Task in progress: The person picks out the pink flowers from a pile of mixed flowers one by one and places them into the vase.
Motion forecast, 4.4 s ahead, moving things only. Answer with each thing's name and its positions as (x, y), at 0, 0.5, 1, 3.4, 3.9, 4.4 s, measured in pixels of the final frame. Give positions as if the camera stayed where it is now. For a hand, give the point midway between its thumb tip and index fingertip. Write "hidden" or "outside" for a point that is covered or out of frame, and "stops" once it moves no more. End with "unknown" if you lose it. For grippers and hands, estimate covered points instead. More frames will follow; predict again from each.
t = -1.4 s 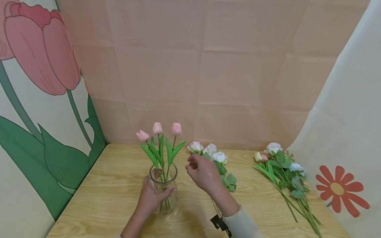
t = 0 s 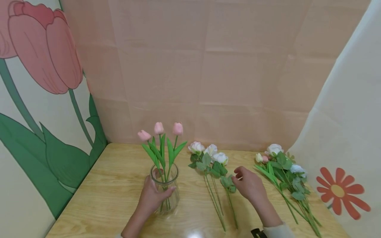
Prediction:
right hand: (243, 175) (266, 182) (285, 194) unknown

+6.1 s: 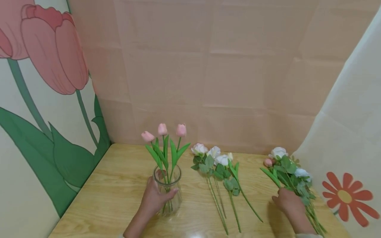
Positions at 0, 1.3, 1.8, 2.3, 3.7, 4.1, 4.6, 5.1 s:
pink tulip: (278, 182) hidden (278, 185) (271, 180) (255, 164) (249, 160) (243, 154) (235, 149)

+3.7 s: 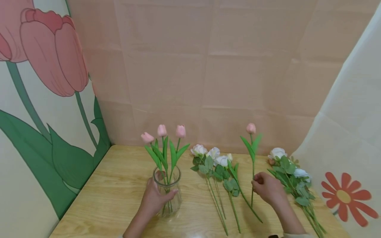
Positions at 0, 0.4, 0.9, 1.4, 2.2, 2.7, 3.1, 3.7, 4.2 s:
pink tulip: (254, 164) (247, 160) (240, 154) (232, 149) (215, 140) (201, 135) (193, 132) (186, 135) (182, 141)
right hand: (263, 181) (256, 177) (248, 173) (239, 170) (220, 162) (206, 159) (198, 156) (191, 157) (187, 162)

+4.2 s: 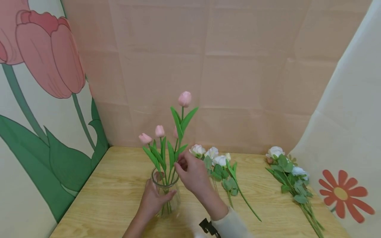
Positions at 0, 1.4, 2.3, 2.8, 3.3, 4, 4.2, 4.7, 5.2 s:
pink tulip: (180, 141) (170, 152) (167, 173) stops
right hand: (186, 162) (180, 170) (181, 170) (190, 167) (212, 167) (234, 170) (240, 172) (257, 178) (275, 184)

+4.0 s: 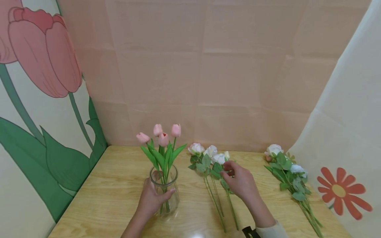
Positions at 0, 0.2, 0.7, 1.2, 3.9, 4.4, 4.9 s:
light blue flower stem: (298, 188) (298, 188) (298, 188) (298, 188) hidden hidden (305, 181)
right hand: (232, 169) (239, 170) (255, 176) (274, 182) unknown

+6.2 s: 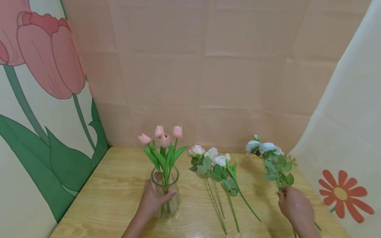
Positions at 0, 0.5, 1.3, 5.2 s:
light blue flower stem: (273, 173) (254, 173) (238, 185) (239, 185)
right hand: (289, 192) (272, 193) (253, 203) unknown

